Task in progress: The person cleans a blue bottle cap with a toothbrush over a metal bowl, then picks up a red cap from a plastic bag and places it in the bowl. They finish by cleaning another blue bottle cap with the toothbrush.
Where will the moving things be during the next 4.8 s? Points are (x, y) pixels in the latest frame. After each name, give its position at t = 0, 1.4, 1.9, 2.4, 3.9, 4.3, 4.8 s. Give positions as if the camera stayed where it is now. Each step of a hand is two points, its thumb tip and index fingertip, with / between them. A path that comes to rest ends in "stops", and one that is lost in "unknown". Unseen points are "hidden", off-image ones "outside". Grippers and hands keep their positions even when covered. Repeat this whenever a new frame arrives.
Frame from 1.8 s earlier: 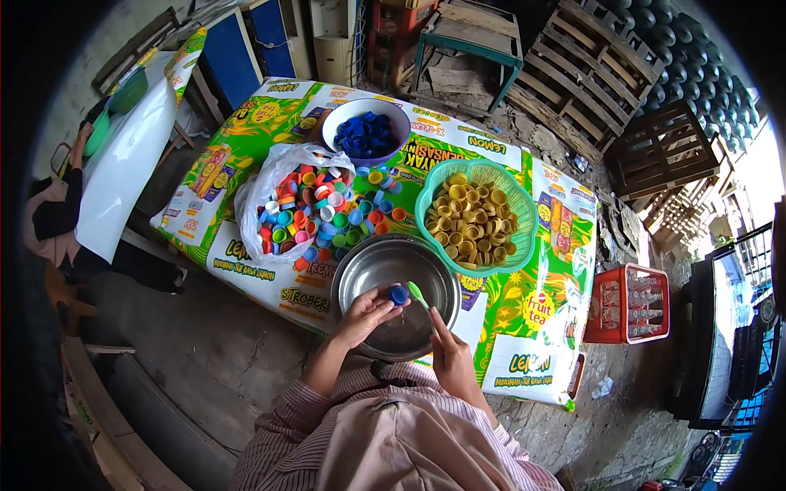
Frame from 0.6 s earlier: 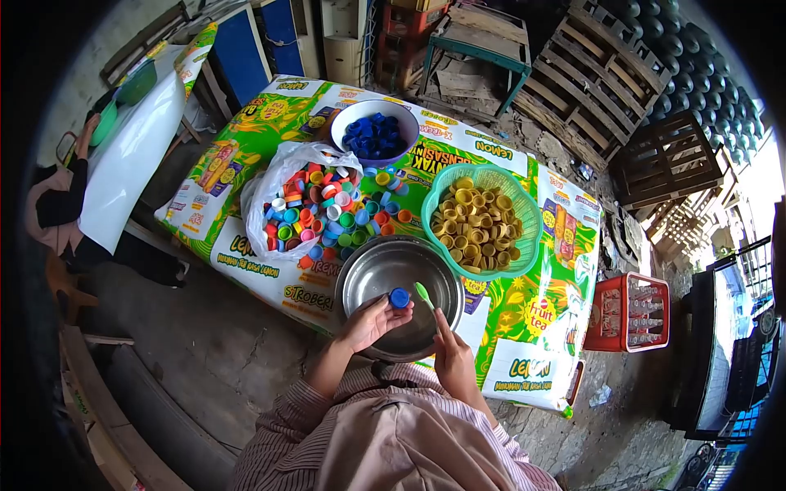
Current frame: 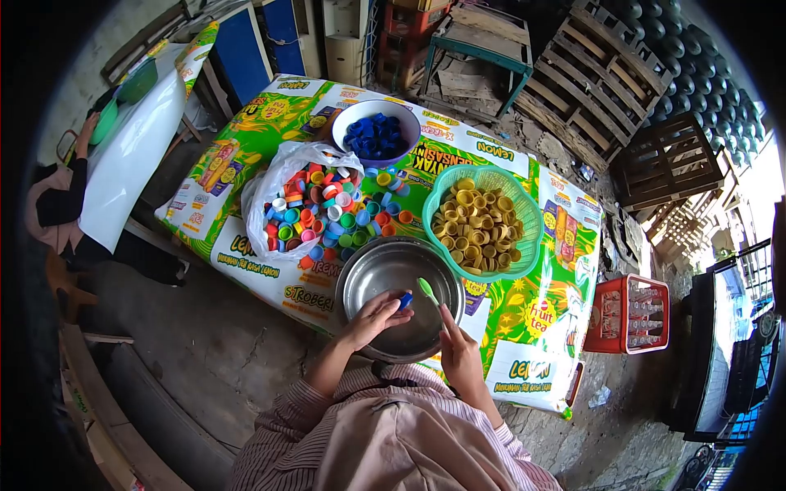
green and white toothbrush: (435, 301) (429, 305) (430, 308) (431, 308) (428, 313) stops
right hand: (442, 337)/(446, 305) (436, 343)/(440, 312) (435, 347)/(439, 314) stops

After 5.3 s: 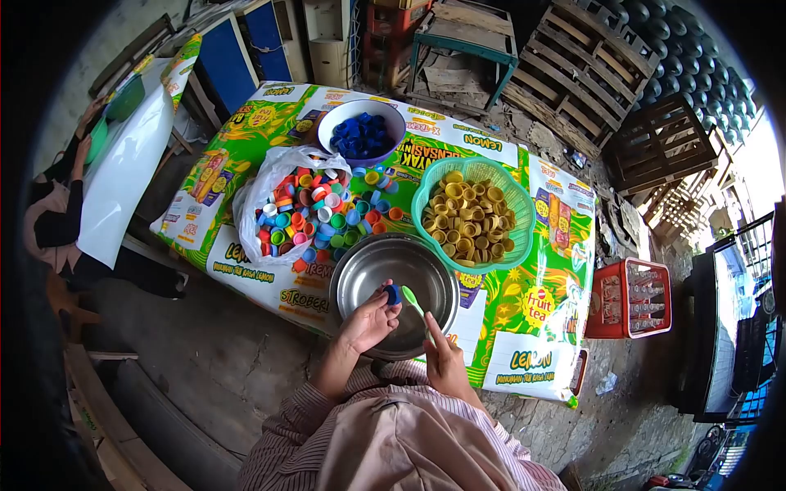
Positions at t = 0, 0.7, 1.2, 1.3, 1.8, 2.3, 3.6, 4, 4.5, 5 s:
green and white toothbrush: (419, 309) (421, 308) (416, 305) (414, 307) (420, 298) (407, 307) (424, 297) (432, 304) (440, 299) (437, 298)
blue bottle cap: (392, 295) (395, 291) (397, 291) (396, 293) (389, 292) (392, 289) (400, 296) (397, 300) (386, 203) hidden
left hand: (381, 294)/(388, 286) (385, 301)/(389, 287) (387, 295)/(395, 279) (386, 294)/(397, 279) (374, 282)/(396, 292) (378, 278)/(393, 301) (390, 280)/(409, 303) (398, 311)/(399, 289) (390, 215)/(386, 196) (351, 188)/(345, 180)
right hand: (429, 345)/(431, 312) (425, 346)/(429, 312) (424, 344)/(426, 312) (424, 343)/(425, 311) (432, 334)/(430, 302) (421, 343)/(418, 310) (438, 334)/(435, 304) (443, 338)/(442, 307) (444, 334)/(455, 300) (443, 333)/(451, 302)

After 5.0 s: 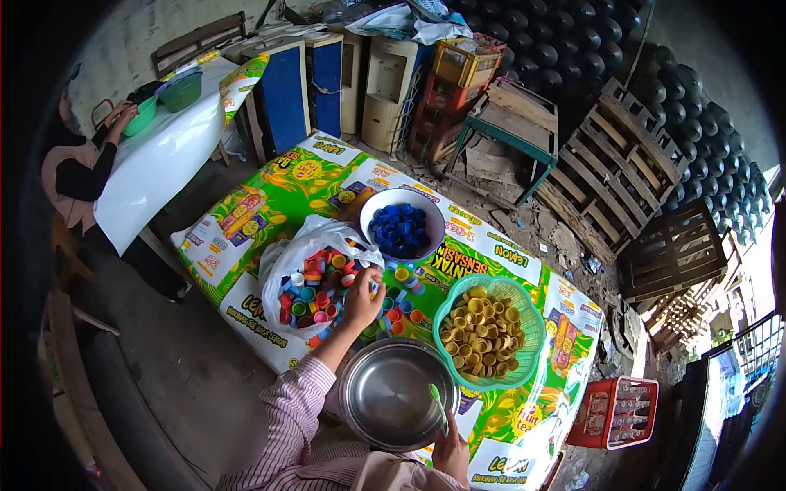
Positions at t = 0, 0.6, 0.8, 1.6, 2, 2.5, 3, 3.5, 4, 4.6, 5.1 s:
green and white toothbrush: (440, 406) (437, 405) (436, 406) (431, 409) (443, 411) (440, 415) (437, 415) (442, 410) (424, 409) (429, 407) (432, 402)
blue bottle cap: hidden hidden hidden (346, 296) (396, 385) (397, 389) (396, 390) (406, 392) (405, 397) (406, 393) (402, 390)
left hand: (383, 286)/(379, 278) (361, 274)/(357, 255) (361, 272)/(358, 259) (344, 298)/(341, 289) (397, 395)/(392, 388) (395, 394)/(407, 372) (394, 393)/(407, 368) (406, 395)/(410, 385) (404, 405)/(408, 390) (405, 401)/(406, 386) (397, 394)/(405, 382)
right hand: (438, 437)/(451, 413) (438, 436)/(447, 414) (435, 435)/(447, 412) (433, 438)/(444, 414) (442, 440)/(455, 418) (440, 445)/(452, 422) (437, 446)/(450, 423) (440, 441)/(452, 416) (428, 438)/(432, 414) (431, 439)/(439, 414) (429, 434)/(441, 409)

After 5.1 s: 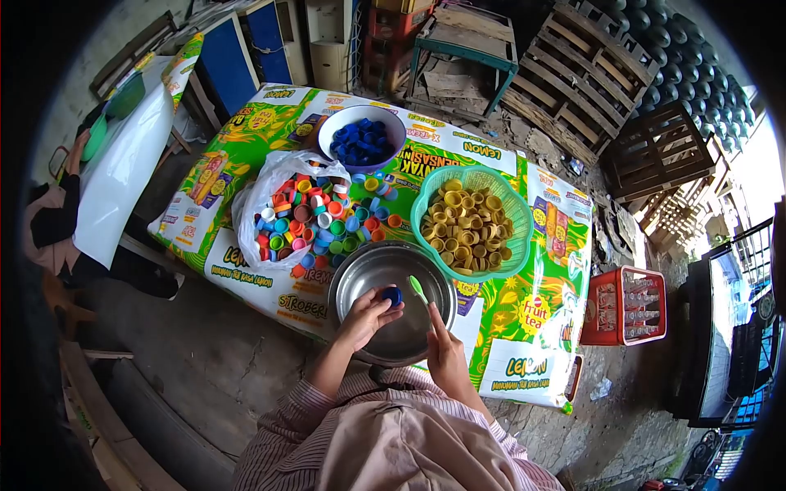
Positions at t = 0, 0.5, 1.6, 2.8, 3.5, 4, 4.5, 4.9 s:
green and white toothbrush: (424, 298) (426, 301) (421, 311) stops
blue bottle cap: (392, 296) (397, 300) (396, 306) (391, 308) (391, 313) stops
left hand: (387, 300)/(393, 286) (391, 303)/(397, 286) (400, 313)/(400, 305) (396, 317)/(392, 308) stops
right hand: (429, 337)/(435, 304) (432, 341)/(435, 307) (434, 348)/(431, 313) stops

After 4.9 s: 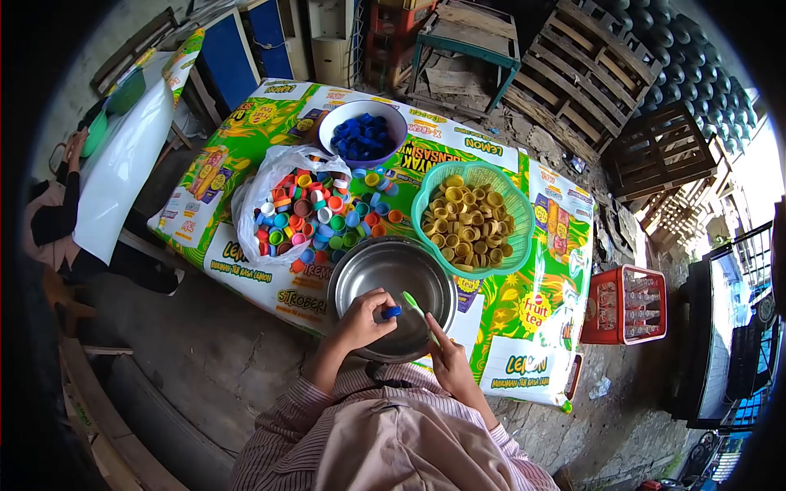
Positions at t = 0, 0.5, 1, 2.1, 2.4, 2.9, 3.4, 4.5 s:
green and white toothbrush: (420, 313) (422, 312) (421, 312) (424, 307) (430, 307) (426, 309) (410, 313) (463, 281)
blue bottle cap: (391, 312) (391, 307) (392, 307) (403, 299) (399, 304) (391, 302) (394, 298) (411, 215)
left hand: (396, 319)/(394, 309) (395, 315)/(391, 308) (394, 315)/(393, 306) (402, 312)/(400, 287) (402, 320)/(397, 298) (398, 313)/(395, 293) (396, 312)/(386, 256) (416, 232)/(303, 128)
right hand: (432, 349)/(431, 314) (433, 345)/(432, 313) (434, 354)/(431, 317) (433, 349)/(434, 314) (441, 344)/(442, 310) (436, 346)/(438, 313) (433, 342)/(427, 313) (462, 323)/(481, 285)

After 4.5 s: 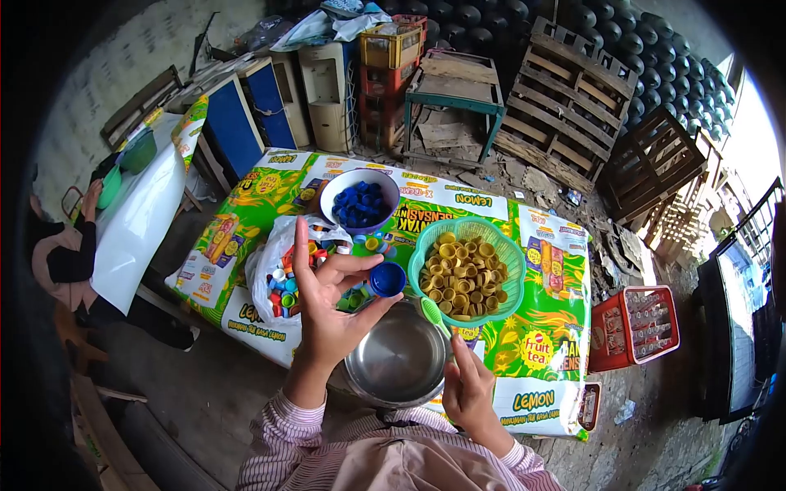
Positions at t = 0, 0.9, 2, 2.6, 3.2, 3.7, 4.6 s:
green and white toothbrush: (443, 329) (428, 353) (422, 355) stops
blue bottle cap: (387, 280) (379, 321) hidden hidden hidden hidden hidden
dark red bottle cap: (308, 273) (308, 273) (308, 273) (308, 273) (307, 285) (324, 291) (351, 301)
left hand: (395, 292)/(299, 219) (384, 326)/(377, 310) (322, 260)/(318, 251) (288, 274)/(289, 262) (309, 295)/(304, 280) (332, 299)/(329, 283) (326, 272)/(322, 261)
right hand: (449, 365)/(457, 330) (444, 382)/(437, 351) (437, 386)/(431, 355) stops

